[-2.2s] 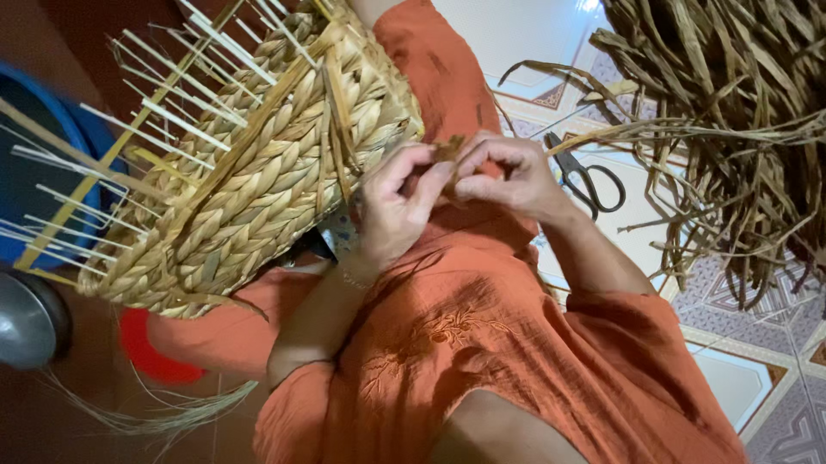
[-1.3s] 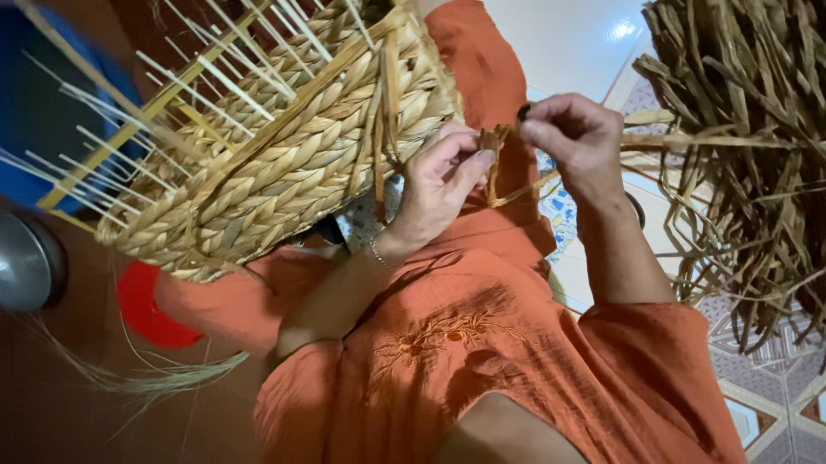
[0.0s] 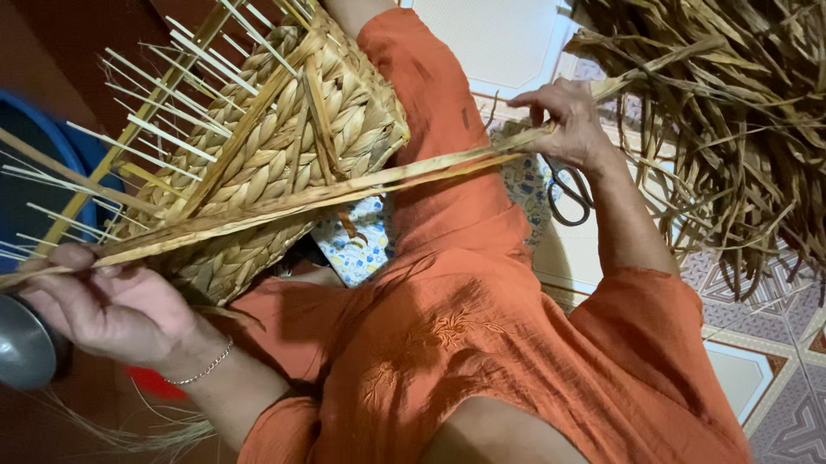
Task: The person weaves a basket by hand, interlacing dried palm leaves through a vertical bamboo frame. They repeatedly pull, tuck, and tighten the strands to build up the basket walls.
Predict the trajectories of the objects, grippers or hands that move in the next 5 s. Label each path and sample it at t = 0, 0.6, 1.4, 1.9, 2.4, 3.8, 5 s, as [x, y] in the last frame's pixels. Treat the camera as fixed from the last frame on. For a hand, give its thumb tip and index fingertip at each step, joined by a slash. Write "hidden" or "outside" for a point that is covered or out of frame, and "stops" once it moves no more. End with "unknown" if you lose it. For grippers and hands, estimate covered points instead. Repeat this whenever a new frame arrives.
woven basket with upright ribs: [252, 161] [252, 161] [252, 161] [252, 161] [252, 161] [260, 184] [257, 190]
long dried leaf strand: [348, 189] [357, 191] [375, 214] [553, 236] [459, 225] [367, 145] [237, 142]
left hand: [38, 281]/[54, 271] [12, 313]/[32, 308] [25, 247]/[5, 228] [559, 65]/outside [355, 184]/[393, 163] [346, 82]/[341, 81] [263, 139]/[252, 113]
right hand: [508, 152]/[514, 108] [595, 84]/[592, 108] [740, 84]/[740, 78] [515, 108]/[513, 105] [488, 231]/[471, 202] [351, 70]/[347, 71] [328, 76]/[328, 80]

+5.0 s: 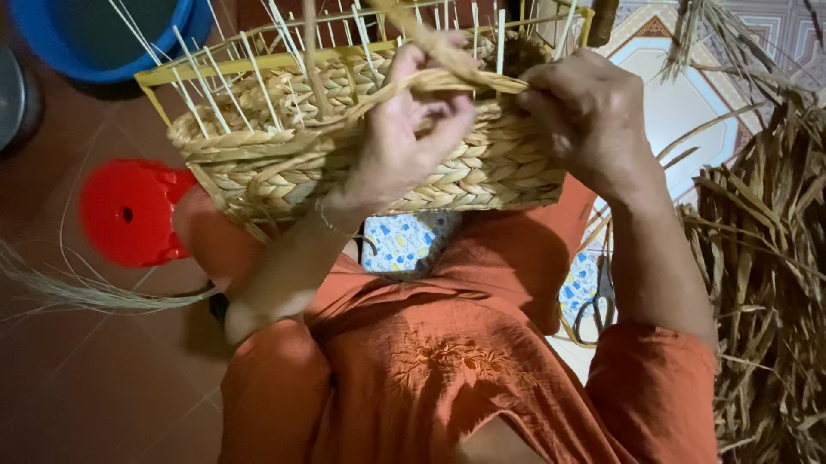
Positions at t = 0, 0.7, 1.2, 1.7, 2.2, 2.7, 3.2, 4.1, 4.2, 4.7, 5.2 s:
woven basket with upright ribs: [368, 129] [371, 127] [372, 123] [386, 117] [384, 126] [380, 129] [385, 127] [396, 125] [393, 125] [392, 135] [388, 130]
left hand: [455, 99]/[456, 70] [485, 139]/[502, 134] [419, 133]/[417, 130] [431, 188]/[411, 152] [418, 82]/[419, 75] [481, 71]/[473, 68] [457, 164]/[443, 118] [353, 182]/[315, 140] [410, 199]/[386, 157] [397, 116]/[405, 115] [456, 66]/[441, 87]
right hand: [527, 83]/[525, 86] [515, 81]/[512, 77] [516, 75]/[523, 86] [526, 52]/[528, 47] [494, 93]/[501, 88] [509, 92]/[514, 91] [487, 111]/[484, 101] [487, 66]/[483, 66] [466, 86]/[458, 80] [472, 98]/[478, 99] [460, 131]/[467, 107]

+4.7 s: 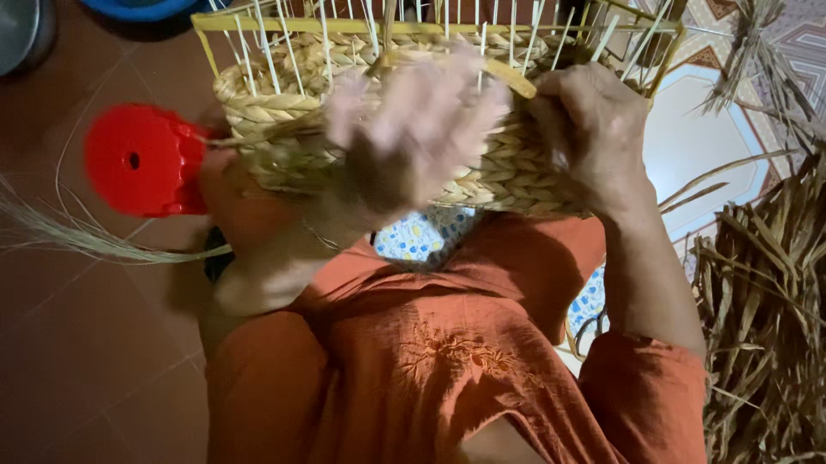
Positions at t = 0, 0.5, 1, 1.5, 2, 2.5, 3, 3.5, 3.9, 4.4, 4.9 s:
woven basket with upright ribs: [432, 119] [430, 112] [432, 113] [442, 113] [445, 107] [443, 108] [441, 110] [439, 116] [435, 115] [447, 109] [480, 101]
left hand: [473, 97]/[488, 97] [530, 57]/[507, 75] [519, 63]/[515, 70] [478, 95]/[507, 103] [460, 90]/[452, 83] [457, 101]/[452, 93] [530, 78]/[532, 45] [506, 119]/[504, 93] [481, 105]/[472, 102] [451, 99]/[474, 90] [474, 93]/[495, 84]
right hand: [539, 93]/[547, 95] [522, 125]/[538, 101] [540, 95]/[541, 95] [542, 80]/[550, 77] [564, 86]/[558, 71] [543, 114]/[548, 114] [558, 101]/[563, 99] [537, 99]/[531, 100] [530, 79]/[549, 98] [699, 128]/[715, 117] [814, 224]/outside

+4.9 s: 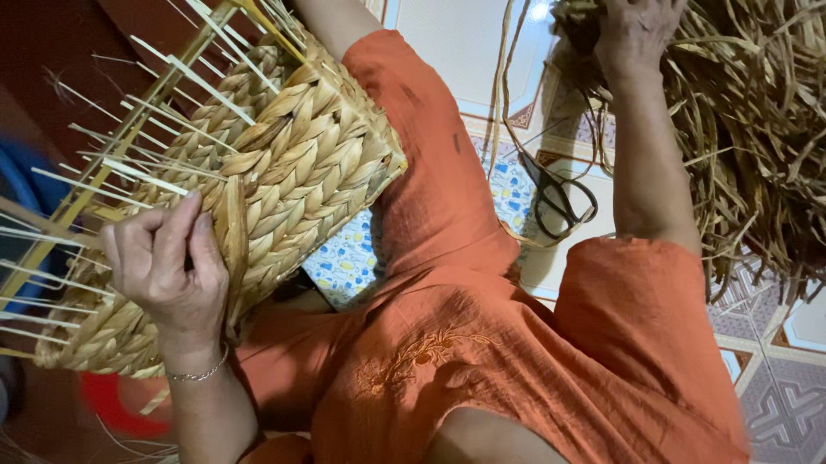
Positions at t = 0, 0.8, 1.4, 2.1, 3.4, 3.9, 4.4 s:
woven basket with upright ribs: [230, 200] [226, 230] [226, 230] [226, 230] [223, 224] [190, 216] [204, 200]
long dried leaf strand: [506, 84] [513, 174] [529, 181] [497, 209] [41, 459] [110, 277] [136, 258]
left hand: [201, 214]/[197, 203] [352, 183]/[336, 172] [344, 204]/[332, 187] [373, 220]/[352, 182] [101, 303]/[99, 286] [200, 177]/[193, 182] [240, 155]/[236, 154]
right hand: [627, 12]/outside [406, 161]/[389, 145] [408, 172]/[396, 163] [373, 203]/[367, 202] [278, 145]/[256, 138] [238, 158]/[230, 163] [218, 141]/[205, 154]

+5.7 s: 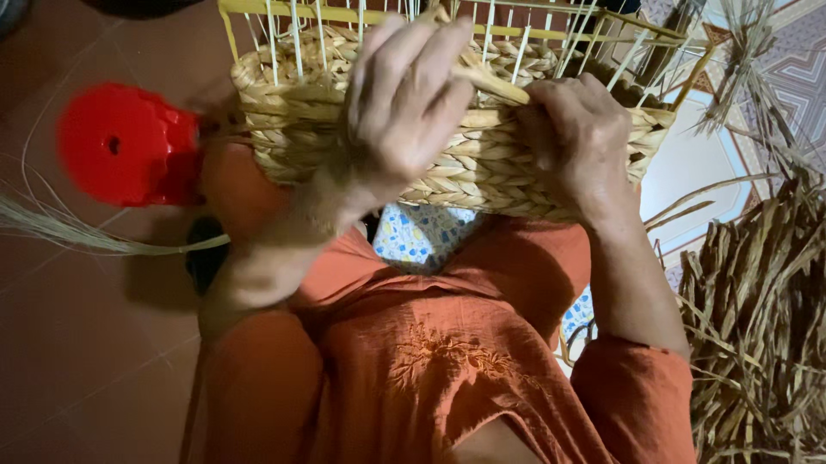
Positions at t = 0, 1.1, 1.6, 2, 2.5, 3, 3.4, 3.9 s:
woven basket with upright ribs: [452, 113] [456, 120] [455, 116] [445, 113] [451, 120] [459, 115] [466, 118] [472, 120]
left hand: [457, 87]/[455, 85] [424, 87]/[462, 55] [382, 133]/[378, 123] [334, 133]/[330, 102] [433, 87]/[434, 66] [464, 95]/[471, 85] [462, 99]/[474, 113] [428, 111]/[415, 97]
right hand: [525, 100]/[530, 96] [525, 109]/[522, 109] [535, 88]/[542, 107] [536, 81]/[557, 50] [506, 120]/[505, 99] [532, 102]/[542, 100] [532, 98]/[529, 92] [514, 102]/[522, 115]

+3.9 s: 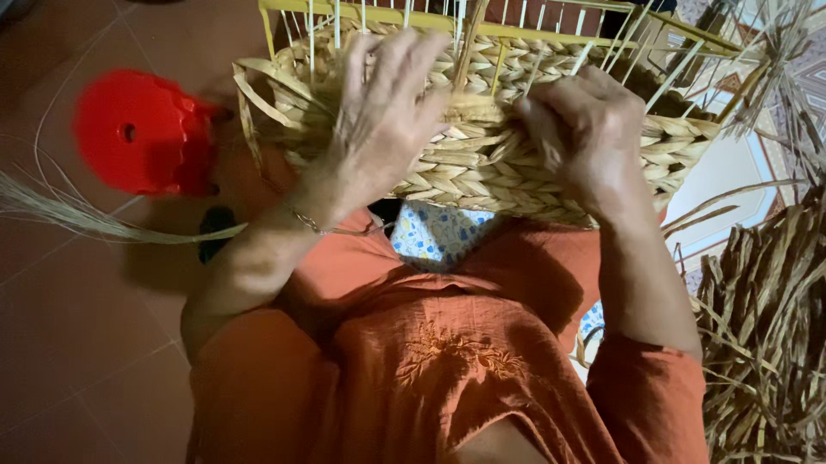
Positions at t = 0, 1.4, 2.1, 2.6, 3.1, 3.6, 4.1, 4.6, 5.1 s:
left hand: [444, 106]/[432, 92] [361, 113]/[342, 124] [126, 128]/[106, 125] [418, 313]/[433, 292] [493, 86]/[509, 70] [511, 75]/[519, 62] [478, 84]/[491, 58] [459, 102]/[470, 76] [499, 75]/[495, 73]
right hand: [531, 102]/[538, 115] [533, 96]/[528, 95] [532, 80]/[528, 80] [543, 70]/[574, 54] [534, 84]/[546, 82] [493, 102]/[518, 76] [521, 86]/[545, 62] [527, 65]/[537, 46] [692, 134]/[697, 124]

